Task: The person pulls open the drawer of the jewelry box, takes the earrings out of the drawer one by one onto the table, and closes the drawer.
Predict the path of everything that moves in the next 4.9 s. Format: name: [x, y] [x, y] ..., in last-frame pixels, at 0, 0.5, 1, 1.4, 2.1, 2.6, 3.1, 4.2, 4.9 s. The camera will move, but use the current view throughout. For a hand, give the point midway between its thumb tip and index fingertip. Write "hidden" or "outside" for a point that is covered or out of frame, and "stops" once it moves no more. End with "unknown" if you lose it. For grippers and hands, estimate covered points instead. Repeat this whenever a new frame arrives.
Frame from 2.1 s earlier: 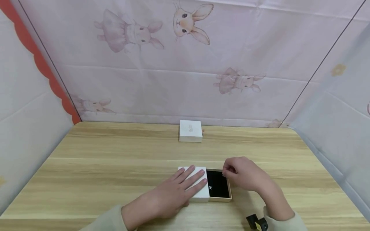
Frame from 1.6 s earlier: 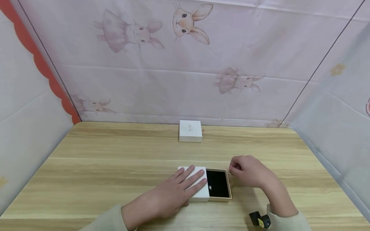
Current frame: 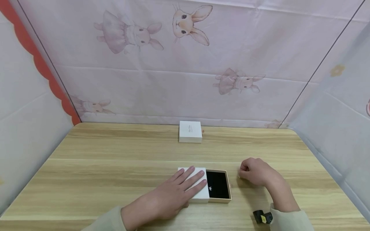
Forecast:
right hand: [239, 175] [238, 176] [238, 175] [238, 172] [227, 171] [215, 181] [212, 187] stops

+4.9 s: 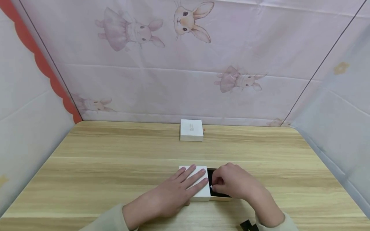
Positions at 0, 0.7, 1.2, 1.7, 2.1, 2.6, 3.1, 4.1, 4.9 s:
small silver star earring: [212, 187] [212, 186] [212, 186] [212, 187] [212, 188] hidden hidden [214, 186] [222, 181]
right hand: [212, 188] [210, 186] [212, 186] [214, 186] [215, 187] [215, 187] [215, 188] [216, 184] [223, 179]

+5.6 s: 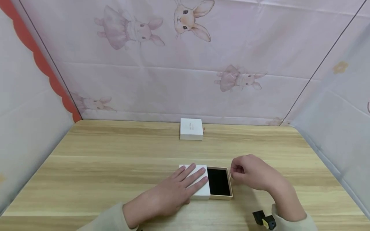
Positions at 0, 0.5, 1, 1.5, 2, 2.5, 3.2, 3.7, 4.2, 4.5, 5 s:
small silver star earring: [231, 176] [238, 174] [241, 174] [241, 176] [243, 177] [244, 179] [246, 180] stops
right hand: [231, 175] [238, 173] [241, 173] [242, 175] [244, 178] [246, 178] [250, 178] [247, 179] [247, 180] [248, 180] [242, 176]

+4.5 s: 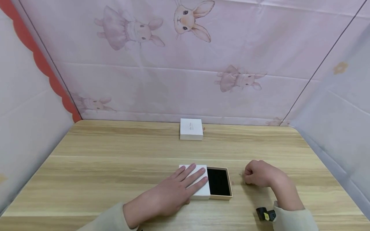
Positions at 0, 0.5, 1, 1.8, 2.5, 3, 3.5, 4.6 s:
right hand: [247, 180] [241, 176] [231, 178] [231, 184] stops

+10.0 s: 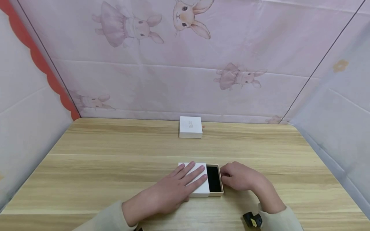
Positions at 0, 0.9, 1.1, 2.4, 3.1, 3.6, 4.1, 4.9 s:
right hand: [220, 181] [218, 181] [218, 181] [215, 181] [214, 180] [213, 180] stops

